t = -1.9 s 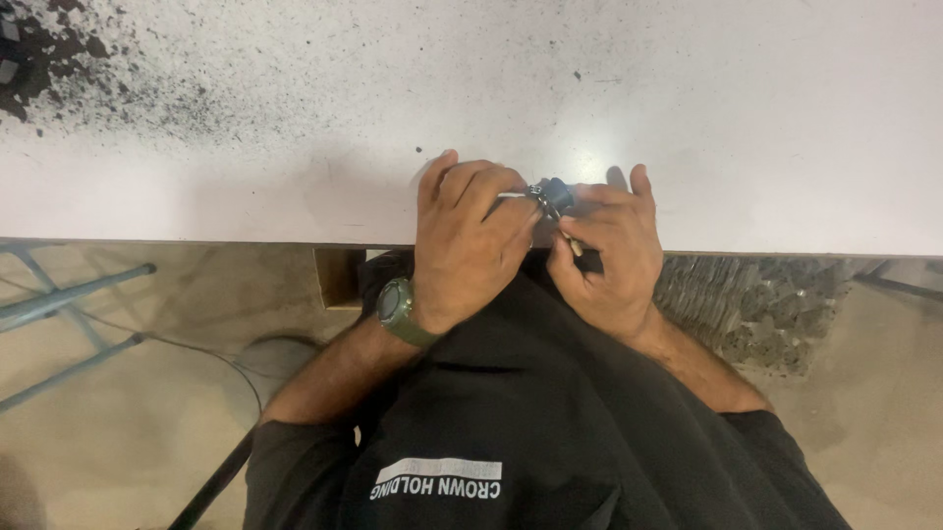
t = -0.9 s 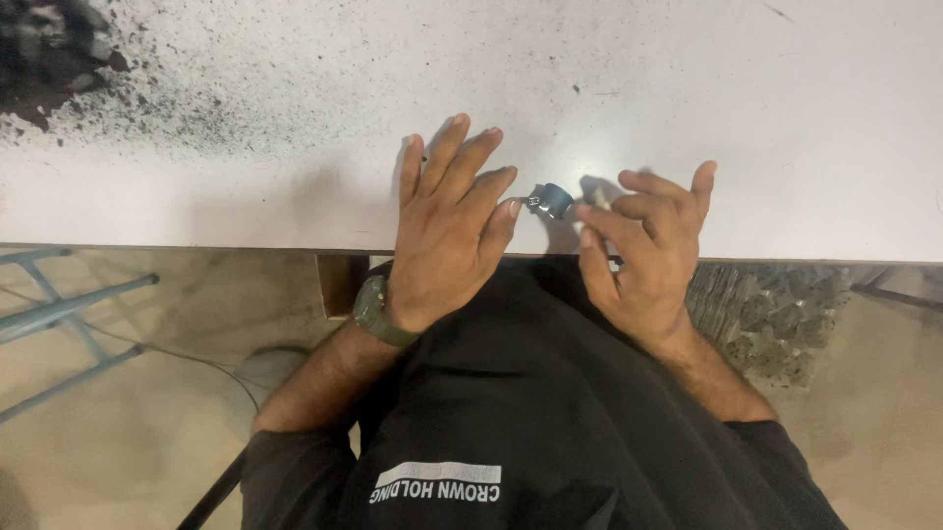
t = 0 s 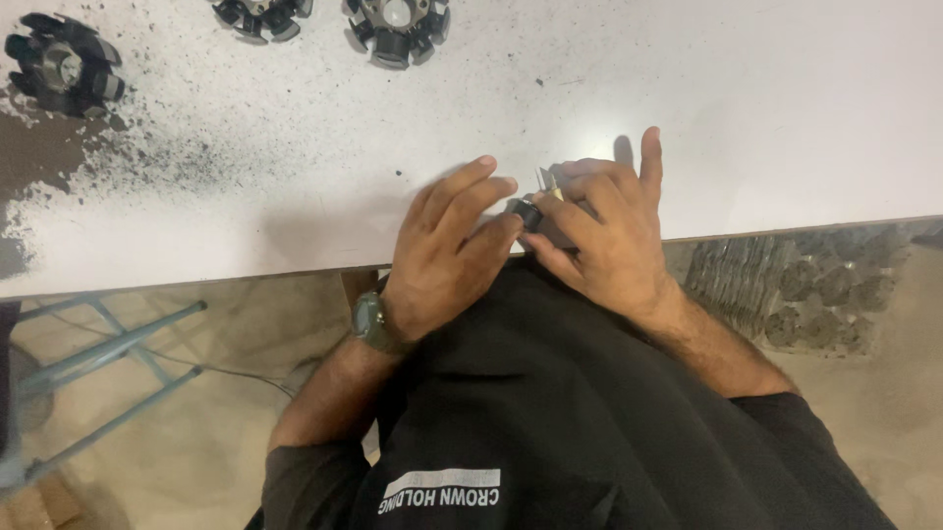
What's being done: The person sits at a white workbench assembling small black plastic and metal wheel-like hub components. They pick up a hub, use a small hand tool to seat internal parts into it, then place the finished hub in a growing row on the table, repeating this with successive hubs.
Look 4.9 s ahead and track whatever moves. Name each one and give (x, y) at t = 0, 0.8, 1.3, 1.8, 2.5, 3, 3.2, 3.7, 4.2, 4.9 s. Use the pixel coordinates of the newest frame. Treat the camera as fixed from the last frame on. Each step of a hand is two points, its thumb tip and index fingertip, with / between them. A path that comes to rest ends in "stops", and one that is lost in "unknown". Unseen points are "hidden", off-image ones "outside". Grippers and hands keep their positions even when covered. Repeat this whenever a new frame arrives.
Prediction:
small blade with taped handle: (550, 185) (559, 241) (563, 242) (668, 121) (665, 130) (592, 178) (559, 204) (553, 211) stops
small black plastic cap piece: (525, 215) (533, 207) (541, 205) outside hidden hidden hidden hidden hidden hidden
black and metal wheel-like hub: (395, 18) (395, 18) (395, 18) (393, 3) (514, 153) (505, 198) (508, 194) stops
left hand: (513, 230)/(510, 222) (515, 230)/(503, 223) (520, 226)/(506, 219) (431, 47)/outside (544, 197)/(510, 102) (531, 217)/(518, 196) (509, 199)/(497, 185) (506, 194)/(500, 183) (514, 192)/(503, 187) (506, 191)/(502, 175)
right hand: (529, 238)/(539, 202) (551, 238)/(565, 229) (556, 236)/(559, 234) (660, 130)/(681, 116) (662, 142)/(680, 131) (596, 189)/(613, 174) (553, 212)/(568, 192) (541, 205)/(546, 192) (541, 204)/(548, 190) (538, 198)/(539, 191)

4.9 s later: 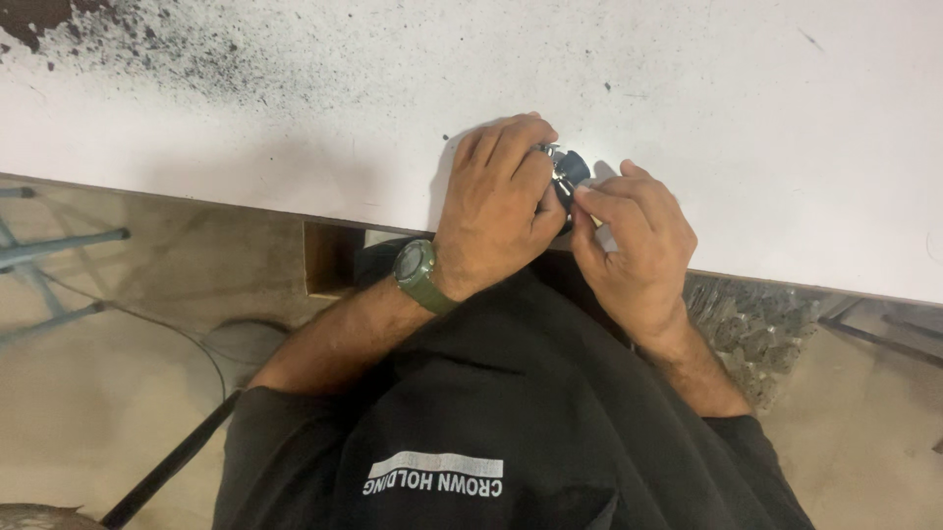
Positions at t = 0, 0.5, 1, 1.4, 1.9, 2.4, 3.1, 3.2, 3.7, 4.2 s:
small blade with taped handle: (588, 211) (598, 200) (592, 196) (581, 212) (574, 215) (595, 201) (717, 161) (722, 163) (703, 181) (623, 205)
black and metal wheel-like hub: (550, 185) (544, 190) (541, 195) (542, 198) (542, 197) (560, 193) (825, 90) stops
black and metal wheel-like hub: outside outside outside outside hidden hidden (519, 28) (550, 54) (583, 189) (576, 199)
left hand: (543, 187)/(545, 169) (541, 173)/(548, 148) (546, 188)/(554, 169) (533, 181)/(534, 164) (525, 194)/(530, 159) (521, 186)/(521, 169) (515, 126)/outside (564, 141)/outside (522, 211)/(586, 104) (573, 197)/(565, 177)
right hand: (575, 201)/(585, 194) (589, 190)/(602, 185) (582, 194)/(596, 184) (570, 204)/(583, 198) (563, 207)/(575, 202) (591, 196)/(596, 192) (714, 173)/(736, 164) (720, 166)/(741, 160) (699, 191)/(732, 180) (607, 202)/(627, 189)

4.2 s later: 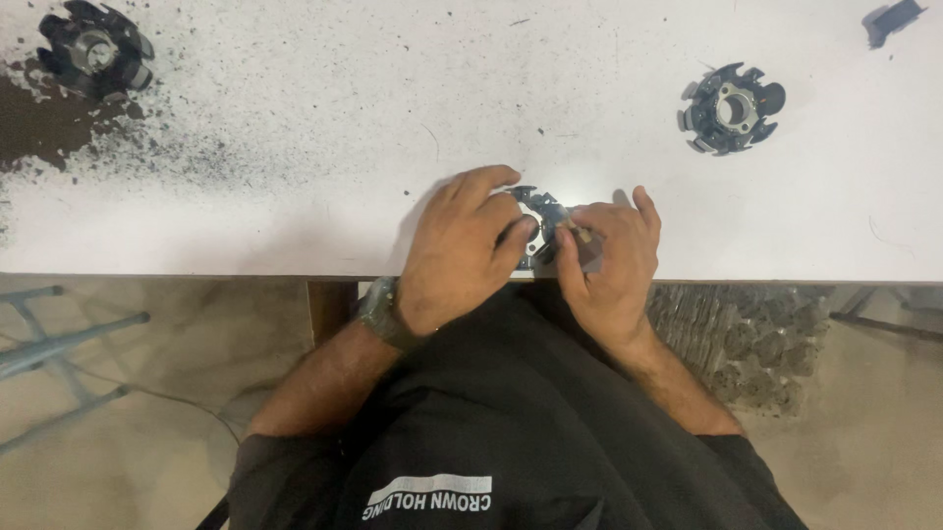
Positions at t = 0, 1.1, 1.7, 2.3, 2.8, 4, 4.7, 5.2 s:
small blade with taped handle: (576, 230) (564, 249) (560, 243) (563, 246) (585, 226) (559, 240) (562, 243) (555, 245)
left hand: (528, 229)/(518, 212) (522, 234)/(520, 216) (531, 226)/(523, 216) (526, 232)/(520, 218) (493, 207)/(480, 180) (512, 223)/(515, 201) (508, 225)/(508, 204) (509, 228)/(509, 208)
right hand: (563, 228)/(576, 215) (555, 245)/(564, 234) (550, 242)/(561, 230) (556, 242)/(561, 231) (581, 230)/(598, 221) (551, 242)/(558, 231) (553, 239)/(561, 230) (544, 239)/(548, 229)

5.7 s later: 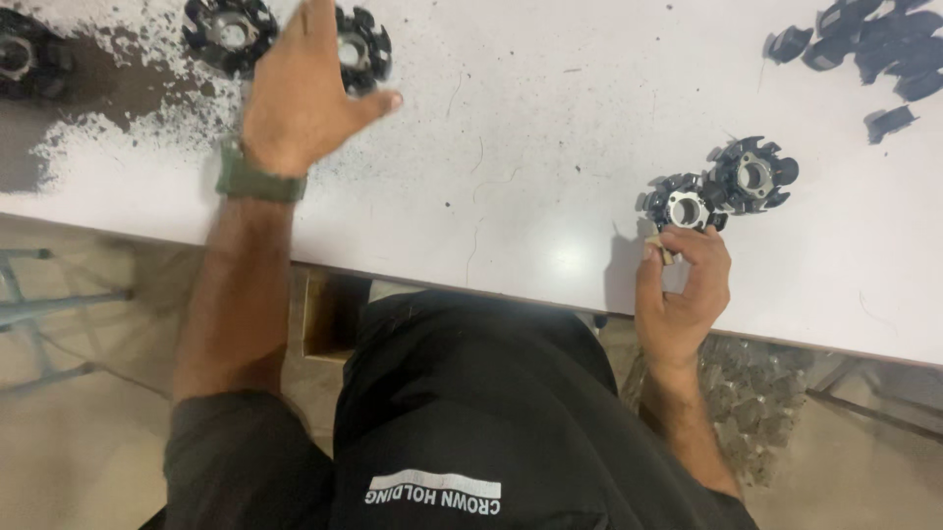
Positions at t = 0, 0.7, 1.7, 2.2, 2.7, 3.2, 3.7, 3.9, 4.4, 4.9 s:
small blade with taped handle: (657, 243) (662, 247) (567, 275) (570, 270) (565, 268) (575, 261) (577, 261) (576, 260) (576, 262) (570, 282)
black and metal wheel-like hub: (351, 53) (527, 244) (530, 247) (535, 245) (535, 246) (535, 247) (536, 250) (537, 250) (536, 253) (537, 266)
left hand: (394, 86)/outside (545, 286)/(533, 184) (530, 252)/(527, 239) (533, 246)/(529, 237) (532, 246)/(530, 233) (532, 241)/(528, 216) (529, 243)/(528, 220) (530, 245)/(533, 218) (532, 252)/(539, 235) (525, 253)/(532, 235)
right hand: (654, 250)/(667, 238) (658, 251)/(674, 240) (555, 271)/(563, 255) (560, 267)/(571, 255) (559, 268)/(560, 258) (569, 260)/(579, 248) (567, 257)/(577, 244) (567, 258)/(577, 245) (566, 259)/(575, 248) (559, 274)/(568, 268)

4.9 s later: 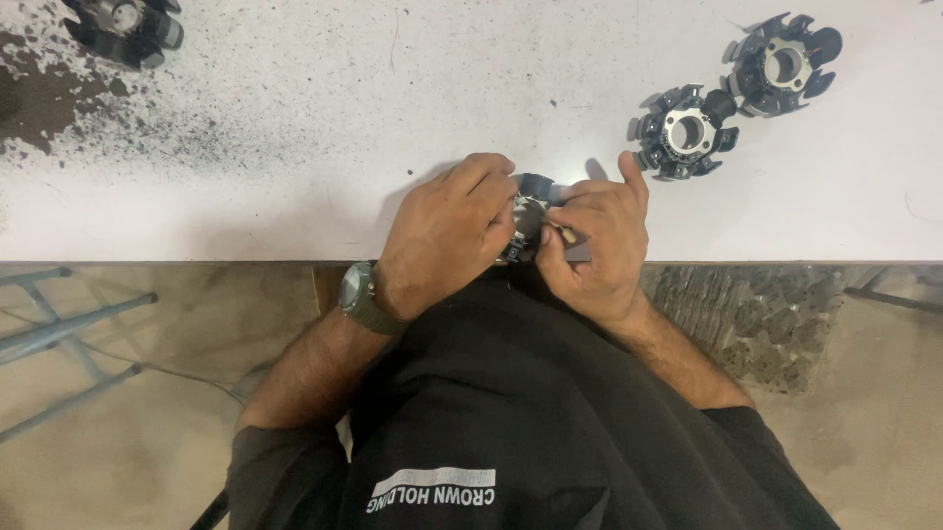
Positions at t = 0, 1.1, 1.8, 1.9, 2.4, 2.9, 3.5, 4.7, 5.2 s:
small blade with taped handle: (560, 230) (558, 236) (559, 229) (559, 229) (560, 232) (549, 228) (648, 162) (572, 206) (571, 204)
black and metal wheel-like hub: (519, 219) (522, 219) (526, 216) (526, 216) (524, 221) (519, 217) (619, 166) (683, 144) (683, 144)
left hand: (506, 206)/(510, 184) (508, 206)/(507, 182) (509, 204)/(510, 180) (509, 204)/(510, 180) (504, 218)/(506, 195) (504, 222)/(499, 212) unknown
right hand: (547, 222)/(555, 215) (546, 229)/(555, 223) (547, 225)/(553, 214) (547, 225)/(553, 215) (547, 224)/(551, 216) (539, 221)/(540, 215) (640, 165)/(652, 151) (563, 206)/(574, 192) (561, 205)/(569, 187)

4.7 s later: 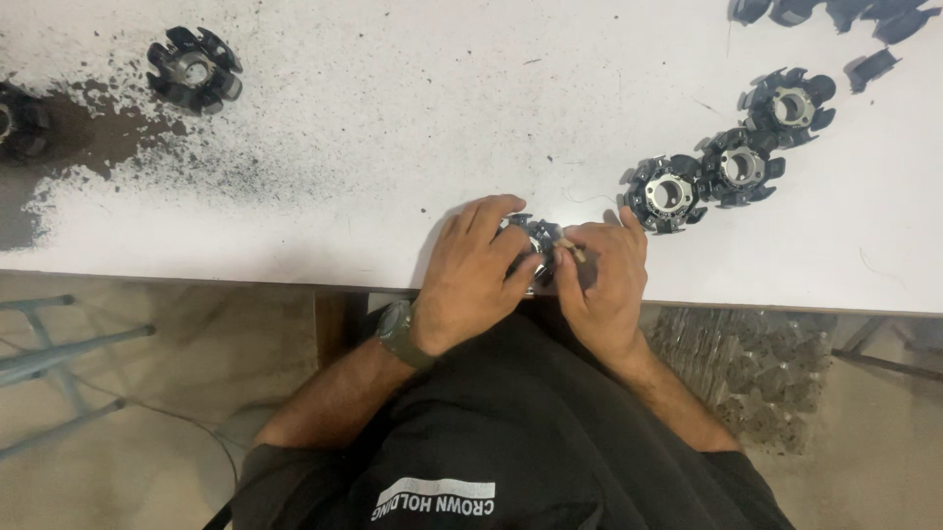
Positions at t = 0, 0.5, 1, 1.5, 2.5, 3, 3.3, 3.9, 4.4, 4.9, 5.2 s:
small blade with taped handle: (570, 247) (569, 246) (574, 285) (568, 285) (568, 282) (575, 262) (579, 261) (572, 258) (563, 278) (564, 280) (574, 279)
black and metal wheel-like hub: (522, 255) (523, 262) (533, 264) (530, 266) (532, 262) (529, 264) (534, 266) (527, 268) (531, 270) stops
left hand: (535, 265)/(522, 242) (494, 279)/(483, 245) (531, 267)/(529, 251) (531, 279)/(529, 269) (532, 264)/(529, 249) (525, 265)/(517, 235) (529, 256)/(528, 230) (530, 270)/(535, 249) (518, 259)/(520, 244) (518, 260)/(519, 241) (518, 275)/(521, 253)
right hand: (562, 248)/(572, 235) (560, 247)/(567, 230) (565, 283)/(575, 273) (559, 284)/(566, 272) (558, 278)/(563, 268) (567, 257)/(575, 247) (568, 256)/(582, 244) (561, 259)/(572, 246) (554, 274)/(561, 266) (556, 275)/(562, 269) (561, 273)/(570, 266)

